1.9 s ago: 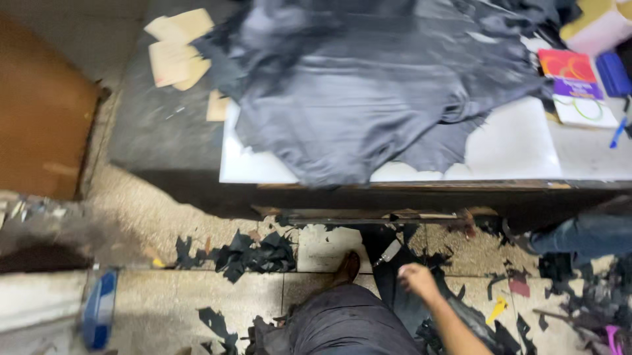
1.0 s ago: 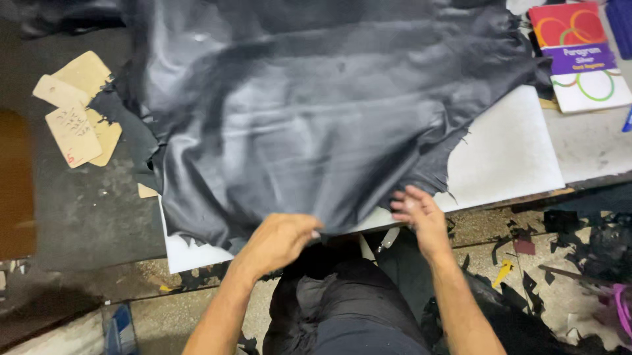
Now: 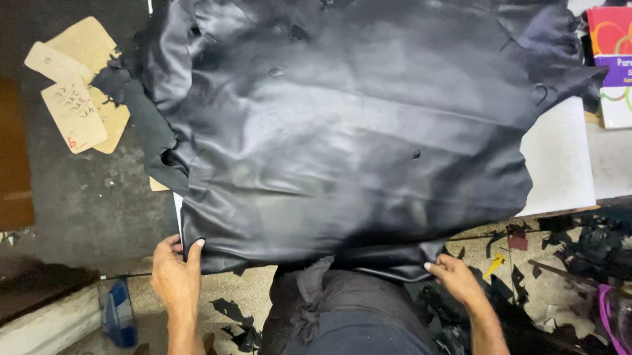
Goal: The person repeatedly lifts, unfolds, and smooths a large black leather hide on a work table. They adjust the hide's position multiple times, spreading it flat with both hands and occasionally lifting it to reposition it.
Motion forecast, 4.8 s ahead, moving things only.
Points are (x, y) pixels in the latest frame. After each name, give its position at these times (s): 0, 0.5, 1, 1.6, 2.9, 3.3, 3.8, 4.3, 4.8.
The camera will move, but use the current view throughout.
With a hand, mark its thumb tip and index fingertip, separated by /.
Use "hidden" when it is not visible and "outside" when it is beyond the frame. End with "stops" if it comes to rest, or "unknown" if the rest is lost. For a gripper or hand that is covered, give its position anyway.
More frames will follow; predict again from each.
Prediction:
large black leather hide: (341, 138) (347, 139) (348, 159) (350, 182) (344, 160) (353, 142) (337, 144) (374, 134) (356, 131)
left hand: (201, 243)/(176, 239) (222, 257)/(211, 243) (274, 283)/(273, 270) (275, 321)/(248, 282) (195, 271)/(165, 259) (180, 273)/(159, 275) (163, 243)/(152, 243) (223, 49)/(211, 47) (285, 169)/(255, 131)
right hand: (424, 263)/(435, 271) (416, 272)/(412, 259) (413, 299)/(410, 295) (449, 300)/(449, 291) (396, 280)/(399, 275) (358, 197)/(347, 160) unknown

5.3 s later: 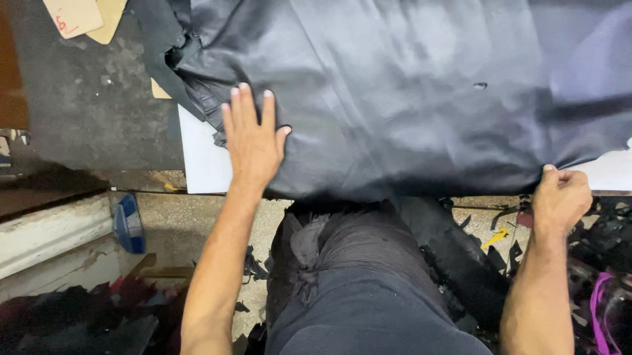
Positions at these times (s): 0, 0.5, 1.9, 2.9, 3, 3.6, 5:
large black leather hide: (395, 74) (404, 53) (424, 36) (414, 49) (413, 50) (424, 66) (405, 82)
left hand: (291, 131)/(273, 95) (344, 153)/(328, 111) (381, 148)/(389, 111) (233, 158)/(211, 141) (238, 161)/(219, 149) (270, 194)/(259, 201) (258, 232)/(252, 213)
right hand: (551, 165)/(557, 174) (351, 162)/(367, 127) (492, 113)/(540, 88) (540, 193)/(584, 185) (529, 192)/(557, 191) (501, 202)/(499, 192) (503, 223)/(494, 213)

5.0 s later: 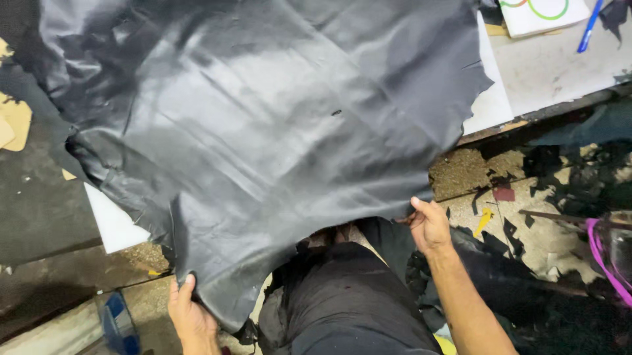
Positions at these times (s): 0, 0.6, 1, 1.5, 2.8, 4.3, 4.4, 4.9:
large black leather hide: (276, 108) (282, 112) (293, 108) (298, 109) (292, 133) (300, 131) (306, 137) (302, 140)
left hand: (193, 277)/(187, 260) (169, 276)/(172, 260) (193, 271)/(189, 259) (214, 279)/(207, 265) (204, 284)/(196, 266) (204, 290)/(201, 285) (203, 292)/(201, 285) (205, 305)/(200, 294)
right hand: (414, 197)/(406, 192) (413, 194)/(406, 192) (422, 194)/(412, 182) (427, 192)/(420, 178) (436, 200)/(429, 180) (383, 224)/(392, 233) (383, 225)/(391, 236) (382, 227)/(398, 240)

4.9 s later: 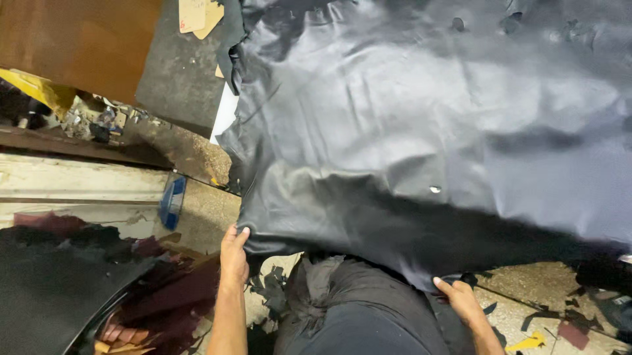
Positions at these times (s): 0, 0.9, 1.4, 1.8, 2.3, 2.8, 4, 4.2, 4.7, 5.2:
large black leather hide: (405, 148) (389, 145) (290, 128) (397, 85) (395, 76) (393, 78) (397, 89) (395, 83) (397, 72) (398, 86)
left hand: (248, 226)/(250, 217) (234, 202)/(232, 204) (169, 57)/(170, 58) unknown
right hand: (426, 269)/(434, 291) (348, 79)/(349, 40) (464, 166)/(467, 160) (581, 55)/outside (479, 164)/(520, 150) (465, 177)/(473, 186) (351, 175)/(356, 163) (350, 141)/(366, 111) (501, 82)/(553, 51) (498, 77)/(547, 47)

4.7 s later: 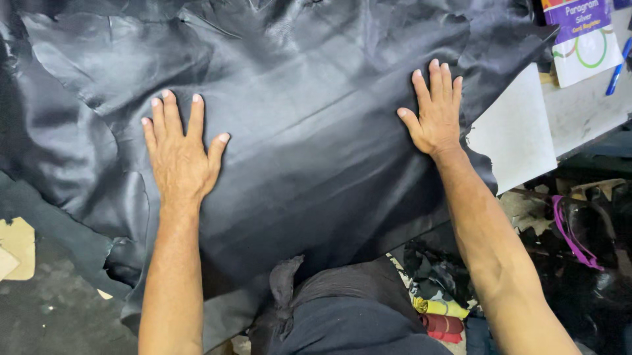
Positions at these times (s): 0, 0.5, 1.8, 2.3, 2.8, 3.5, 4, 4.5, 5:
large black leather hide: (301, 148) (312, 160) (306, 158) (321, 205) (319, 223) (329, 197) (321, 179) (323, 166) (322, 166)
left hand: (228, 137)/(196, 96) (288, 197)/(253, 164) (218, 322)/(226, 305) (215, 354)/(217, 328) (222, 343)/(221, 321) outside/(217, 342) (202, 323)/(185, 340) (225, 317)/(198, 312) (258, 261)/(214, 244)
right hand: (391, 106)/(413, 61) (388, 105)/(409, 61) (407, 225)/(398, 209) (454, 235)/(451, 234) (456, 236)/(448, 230) (445, 232)/(441, 230) (461, 190)/(469, 178) (451, 185)/(465, 170) (455, 177)/(466, 167)

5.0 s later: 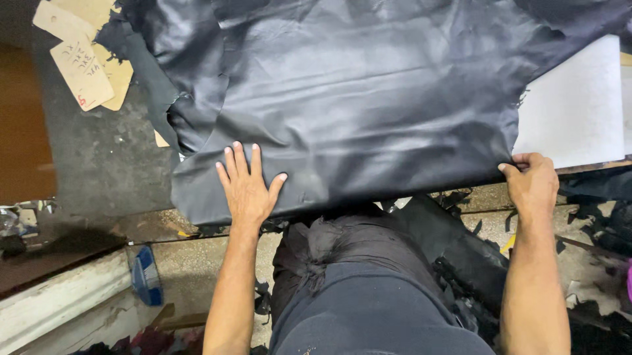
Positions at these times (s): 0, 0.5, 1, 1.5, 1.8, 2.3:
large black leather hide: (365, 108) (351, 107) (353, 106) (375, 115) (382, 137) (395, 270)
left hand: (283, 176)/(252, 146) (277, 145)/(244, 116) (270, 178)/(237, 150) (264, 197)/(246, 161) (260, 214)/(265, 204) (306, 224)/(318, 221)
right hand: (501, 163)/(517, 156) (502, 119)/(507, 119) (501, 163)/(513, 158) (572, 170)/(569, 171) (586, 225)/(577, 228) outside

